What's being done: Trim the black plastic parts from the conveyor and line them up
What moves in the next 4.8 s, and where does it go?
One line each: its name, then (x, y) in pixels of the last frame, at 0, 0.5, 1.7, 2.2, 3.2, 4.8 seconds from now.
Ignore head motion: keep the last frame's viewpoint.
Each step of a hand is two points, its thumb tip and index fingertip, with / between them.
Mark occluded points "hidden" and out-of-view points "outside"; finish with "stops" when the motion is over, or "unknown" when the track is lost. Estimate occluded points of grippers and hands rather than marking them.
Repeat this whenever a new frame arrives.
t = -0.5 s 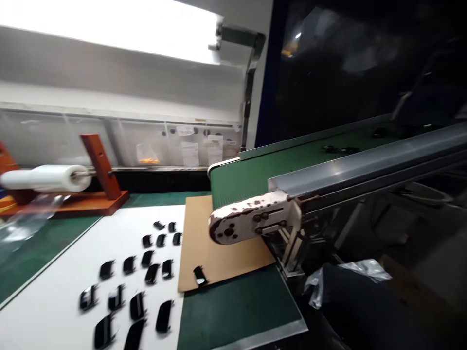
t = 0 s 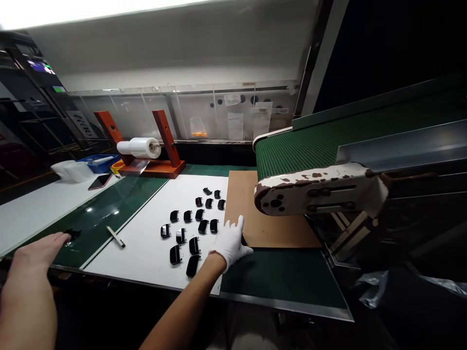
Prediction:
small glossy black plastic part: (243, 239) (256, 296) outside outside outside outside
left hand: (252, 250)/(243, 217) (266, 320)/(246, 254) outside/(253, 303) outside/(258, 311) outside/(255, 314) outside/(260, 324)

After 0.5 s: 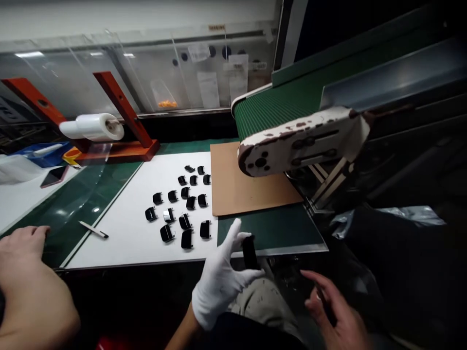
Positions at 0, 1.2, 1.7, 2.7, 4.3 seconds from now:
small glossy black plastic part: (250, 253) (269, 311) (274, 316) (274, 320) (276, 326)
cream-handled trimming knife: (326, 305) hidden hidden hidden outside
left hand: (259, 268)/(236, 218) outside/(246, 256) outside/(251, 262) outside/(249, 264) outside/(255, 270)
right hand: (302, 304)/(298, 280) outside/(271, 324) outside/(271, 343) outside/(279, 337) outside/(284, 327)

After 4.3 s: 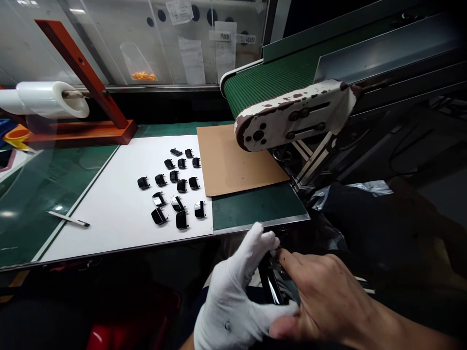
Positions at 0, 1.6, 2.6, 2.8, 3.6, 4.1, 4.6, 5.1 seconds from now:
small glossy black plastic part: (271, 280) (268, 258) (281, 283) (280, 285) (273, 275) (262, 257) (268, 261) (278, 274)
cream-handled trimming knife: (362, 285) (323, 279) (379, 284) (379, 286) (361, 276) (311, 289) hidden hidden
left hand: (294, 315)/(258, 229) (285, 288)/(252, 220) (306, 325)/(268, 230) (305, 331)/(268, 232) (296, 308)/(263, 231) (274, 279)/(249, 219) (288, 291)/(257, 219) (301, 310)/(266, 224)
right hand: (273, 338)/(281, 274) (287, 266)/(284, 276) (285, 342)/(287, 252) (284, 344)/(288, 258) (273, 320)/(285, 269) (279, 278)/(277, 268) (288, 301)/(281, 261) (297, 330)/(282, 263)

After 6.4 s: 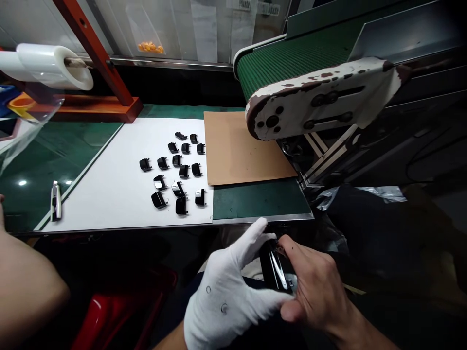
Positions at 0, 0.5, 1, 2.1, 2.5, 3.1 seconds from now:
small glossy black plastic part: (274, 266) (272, 264) (269, 261) (265, 265) (267, 271) (262, 279)
cream-handled trimming knife: hidden hidden hidden (309, 274) (313, 263) (300, 286)
left hand: (293, 303)/(263, 218) (292, 296)/(261, 221) (288, 289)/(259, 219) (274, 286)/(265, 228) (282, 299)/(264, 228) (280, 317)/(258, 238)
right hand: (286, 323)/(274, 255) (283, 315)/(274, 261) (275, 305)/(273, 263) (278, 273)/(274, 280) (281, 261)/(290, 274) (299, 282)/(284, 266)

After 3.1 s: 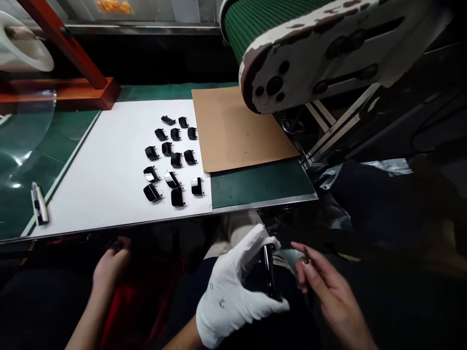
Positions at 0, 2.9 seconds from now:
cream-handled trimming knife: (308, 270) (288, 312)
left hand: (292, 310)/(262, 227) (188, 267)/(187, 262)
right hand: (307, 267)/(290, 251) (279, 282)/(274, 287)

